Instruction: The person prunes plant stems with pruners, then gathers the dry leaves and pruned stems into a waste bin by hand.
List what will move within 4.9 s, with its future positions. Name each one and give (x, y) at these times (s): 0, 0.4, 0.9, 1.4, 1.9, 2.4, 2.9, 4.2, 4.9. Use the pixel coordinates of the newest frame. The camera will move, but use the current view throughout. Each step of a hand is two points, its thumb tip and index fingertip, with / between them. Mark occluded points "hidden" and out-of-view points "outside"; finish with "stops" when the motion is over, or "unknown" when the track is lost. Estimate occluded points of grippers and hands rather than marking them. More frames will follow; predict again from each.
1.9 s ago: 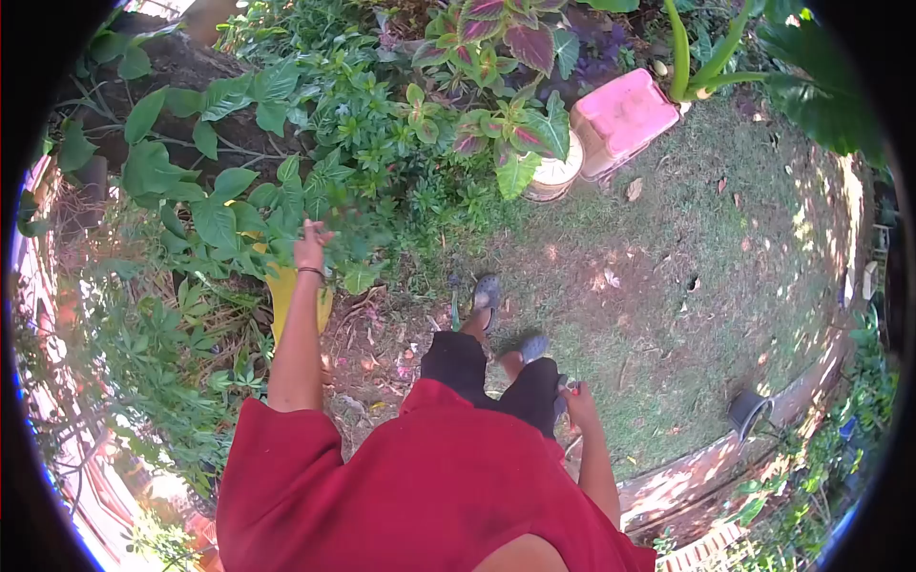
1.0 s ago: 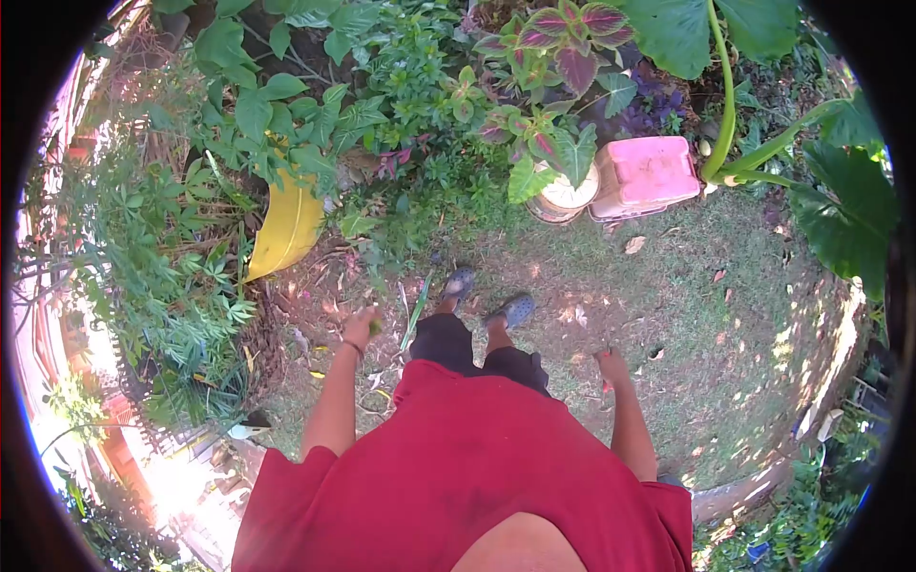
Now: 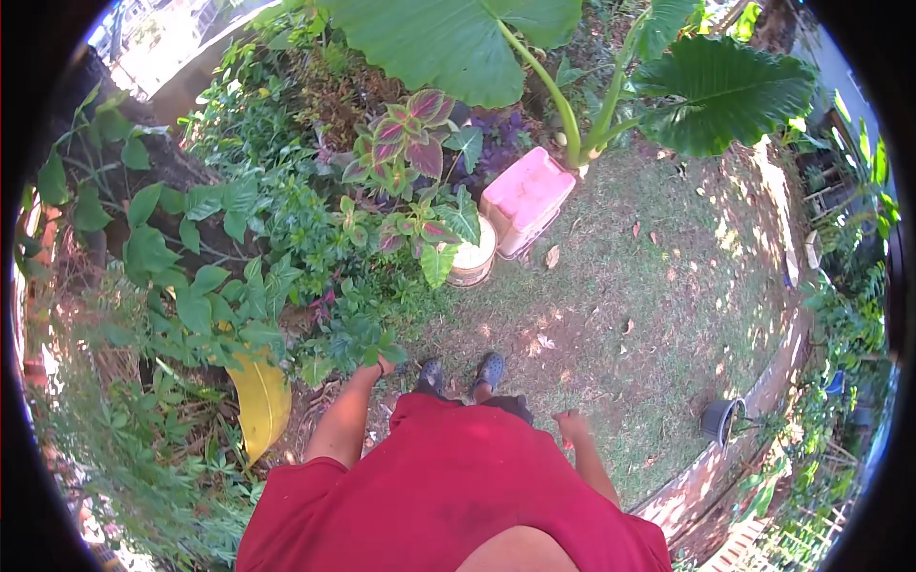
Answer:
red-handled pruners: (565, 440) (587, 437) (613, 432) (637, 427) (664, 427) (688, 426) (722, 412) (777, 357) (801, 356)
small handful of pruned leaves: (391, 396) (394, 377) hidden hidden hidden hidden hidden hidden hidden
left hand: (392, 360)/(386, 359) (406, 382)/(401, 380) (448, 331)/(443, 333) (536, 340)/(530, 341) (582, 293)/(577, 292) (696, 271)/(689, 270) (692, 297)/(686, 294) (774, 269)/(769, 267) (793, 282)/(790, 280)
right hand: (554, 415)/(568, 414) (529, 457)/(538, 460) (565, 444)/(566, 444) (640, 412)/(640, 420) (606, 462)/(597, 475) (701, 410)/(692, 419) (727, 399)/(720, 408) (779, 345)/(775, 350) (803, 349)/(798, 356)

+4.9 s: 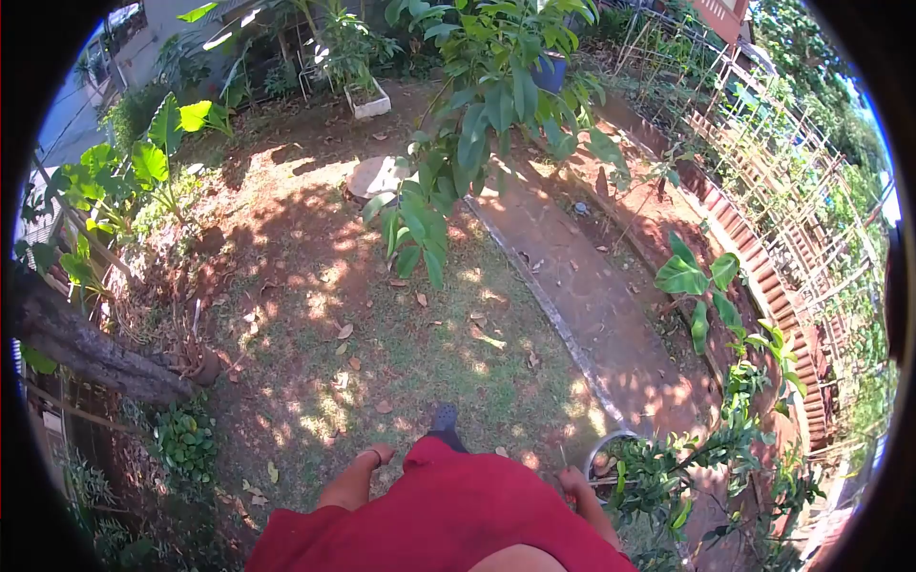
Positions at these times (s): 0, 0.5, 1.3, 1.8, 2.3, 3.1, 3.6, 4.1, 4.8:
red-handled pruners: (567, 479) (610, 406) (653, 302) (648, 264) (643, 237) (630, 166) (607, 144) (585, 92) (527, 63)
left hand: (393, 453)/(388, 456) (433, 330)/(429, 336) (499, 308)/(495, 314) (528, 226)/(525, 230) (549, 183)/(548, 189) (584, 136)/(581, 140) (551, 112)/(548, 116) (530, 111)/(528, 115) (509, 123)/(509, 129)
right hand: (554, 475)/(564, 477) (567, 432)/(564, 438) (645, 295)/(647, 303) (627, 292)/(628, 300) (637, 234)/(637, 237) (626, 165)/(628, 170) (605, 142)/(607, 147) (581, 91)/(582, 95) (525, 61)/(525, 66)

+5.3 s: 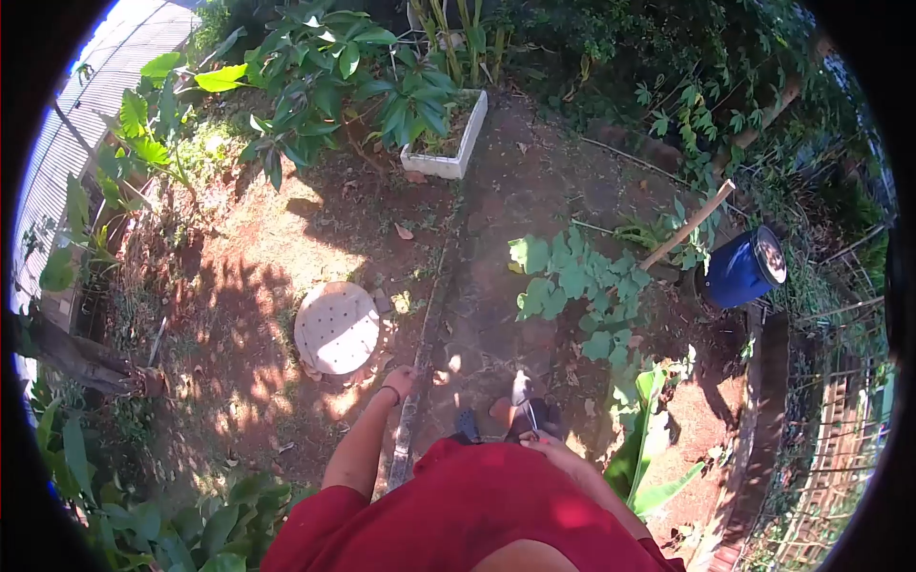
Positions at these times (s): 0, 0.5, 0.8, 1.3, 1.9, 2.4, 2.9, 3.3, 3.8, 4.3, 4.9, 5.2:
red-handled pruners: (534, 429) (567, 250) (580, 169) (580, 122) (597, 96) (620, 87) (643, 80) (678, 110) (733, 149) (686, 179) (777, 217) (802, 228)
left hand: (416, 373)/(416, 372) (446, 364)/(438, 368) (469, 295)/(460, 298) (454, 197)/(455, 197) (499, 138)/(497, 141) (522, 100)/(521, 102) (603, 75)/(601, 78) (640, 101)/(638, 104) (677, 122)/(672, 125) (734, 155)/(731, 157) (728, 158)/(726, 158) (751, 176)/(750, 178)
right hand: (525, 442)/(522, 439) (558, 257)/(555, 258) (572, 168)/(569, 174) (589, 115)/(578, 118) (600, 90)/(592, 92) (621, 83)/(614, 85) (648, 81)/(644, 80) (683, 112)/(679, 110) (737, 148)/(733, 150) (688, 179)/(682, 175) (779, 217)/(776, 215) (802, 226)/(801, 228)

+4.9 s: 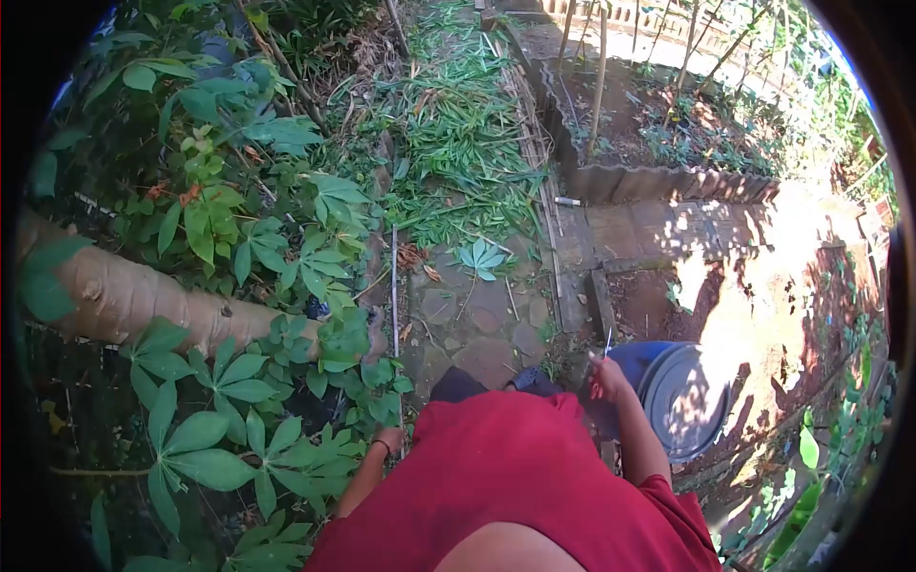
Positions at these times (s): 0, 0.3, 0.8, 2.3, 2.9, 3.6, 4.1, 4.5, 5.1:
red-handled pruners: (600, 369) (577, 228) (576, 254) (488, 134) (477, 144) (476, 147) (492, 136) (499, 127) (498, 118)
bunch of long green leaves with dry stems: (451, 154) (451, 154) (451, 154) (451, 154) (451, 154) (470, 147) (471, 141) (472, 152) (464, 134)
left hand: (408, 439)/(405, 437) (425, 367)/(426, 364) (411, 180)/(415, 187) (467, 116)/(459, 105) (479, 129)/(463, 119) (479, 115)/(476, 116) (471, 107)/(468, 109) (466, 124)/(459, 128) (458, 104)/(455, 109)
right hand: (591, 353)/(592, 370) (564, 219)/(573, 228) (561, 248)/(559, 259) (487, 130)/(485, 136) (474, 141)/(472, 148) (475, 144)/(474, 150) (494, 133)/(492, 138) (500, 124)/(500, 129) (496, 116)/(498, 121)

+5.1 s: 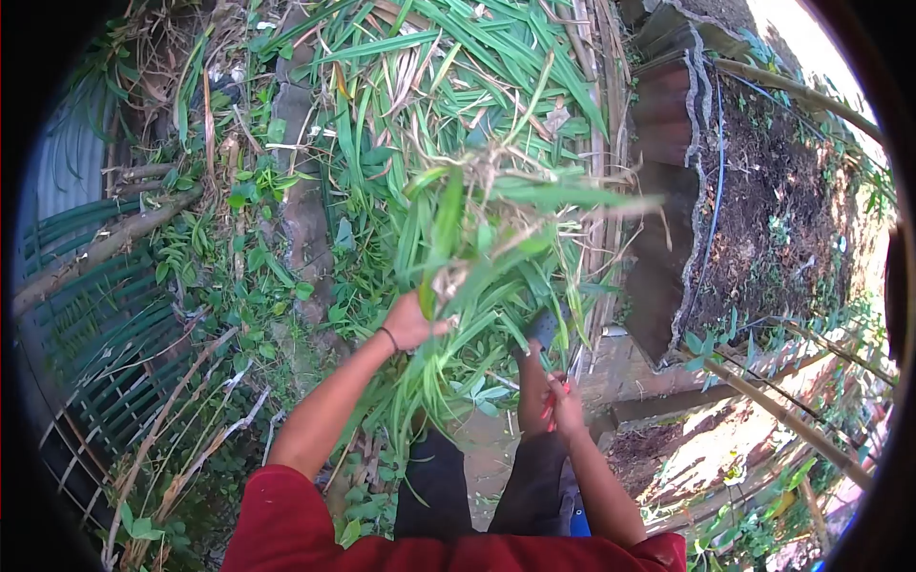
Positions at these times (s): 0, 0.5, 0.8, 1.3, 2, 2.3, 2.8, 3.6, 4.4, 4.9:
red-handled pruners: (552, 392) (558, 391) (557, 390) (546, 387) (490, 397) (487, 378) (505, 366) (545, 386) (546, 268) (550, 300)
bunch of long green leaves with dry stems: (465, 272) (335, 149) (350, 84) (460, 105) (464, 126) (464, 126) (482, 128) (453, 194) (481, 280) (500, 358)
left hand: (451, 326)/(443, 305) (308, 114)/(303, 82) (331, 28)/(326, 30) (402, 129)/(405, 120) (480, 165)/(477, 150) (513, 129)/(489, 108) (499, 144)/(481, 133) (416, 161)/(428, 158) (463, 321)/(467, 291) (500, 395)/(511, 363)
right hand: (552, 377)/(552, 378) (548, 379)/(549, 378) (547, 379)/(548, 377) (538, 376)/(538, 375) (482, 385)/(483, 386) (481, 365)/(478, 368) (500, 355)/(495, 356) (539, 373)/(538, 373) (505, 237)/(523, 238) (512, 294)/(526, 279)

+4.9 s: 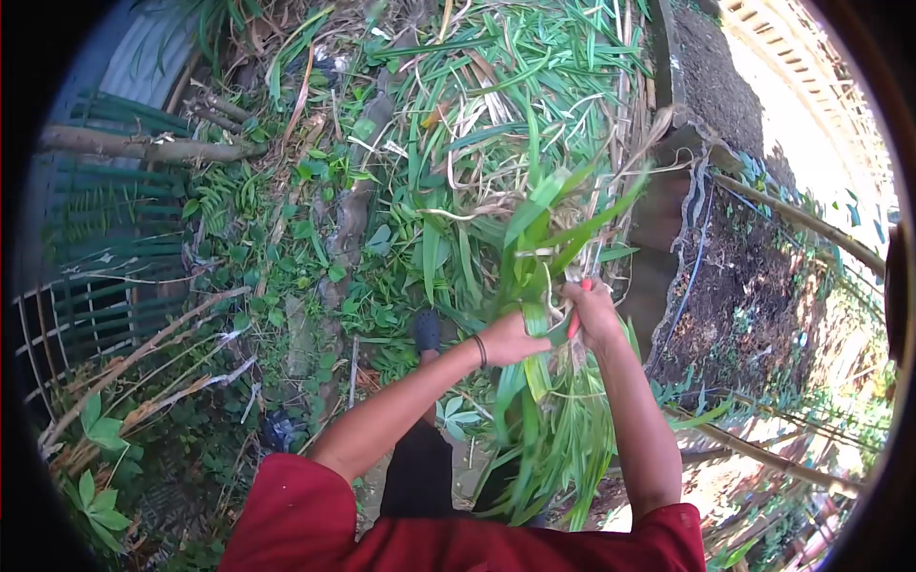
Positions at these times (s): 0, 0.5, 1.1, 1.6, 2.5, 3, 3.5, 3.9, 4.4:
red-handled pruners: (582, 296) (736, 230) (718, 316) (650, 437) (625, 485) (661, 507) (688, 460) (726, 435) (761, 307)
bunch of long green leaves with dry stems: (558, 315) (695, 211) (686, 268) (634, 383) (609, 435) (664, 463) (683, 396) (741, 337) (754, 188)
left hand: (548, 345)/(555, 328) (424, 192)/(431, 193) (466, 263)/(461, 248) (428, 412)/(427, 408) (421, 397)/(414, 410) (401, 445)/(406, 444) (387, 445)/(390, 443) (328, 225)/(335, 228) (377, 207)/(381, 218)
right hand: (563, 287)/(569, 283) (716, 203)/(717, 191) (708, 301)/(712, 290) (635, 437)/(648, 424) (611, 488)/(628, 480) (650, 507)/(664, 501) (674, 464)/(686, 460) (711, 425)/(723, 422) (747, 299)/(757, 301)

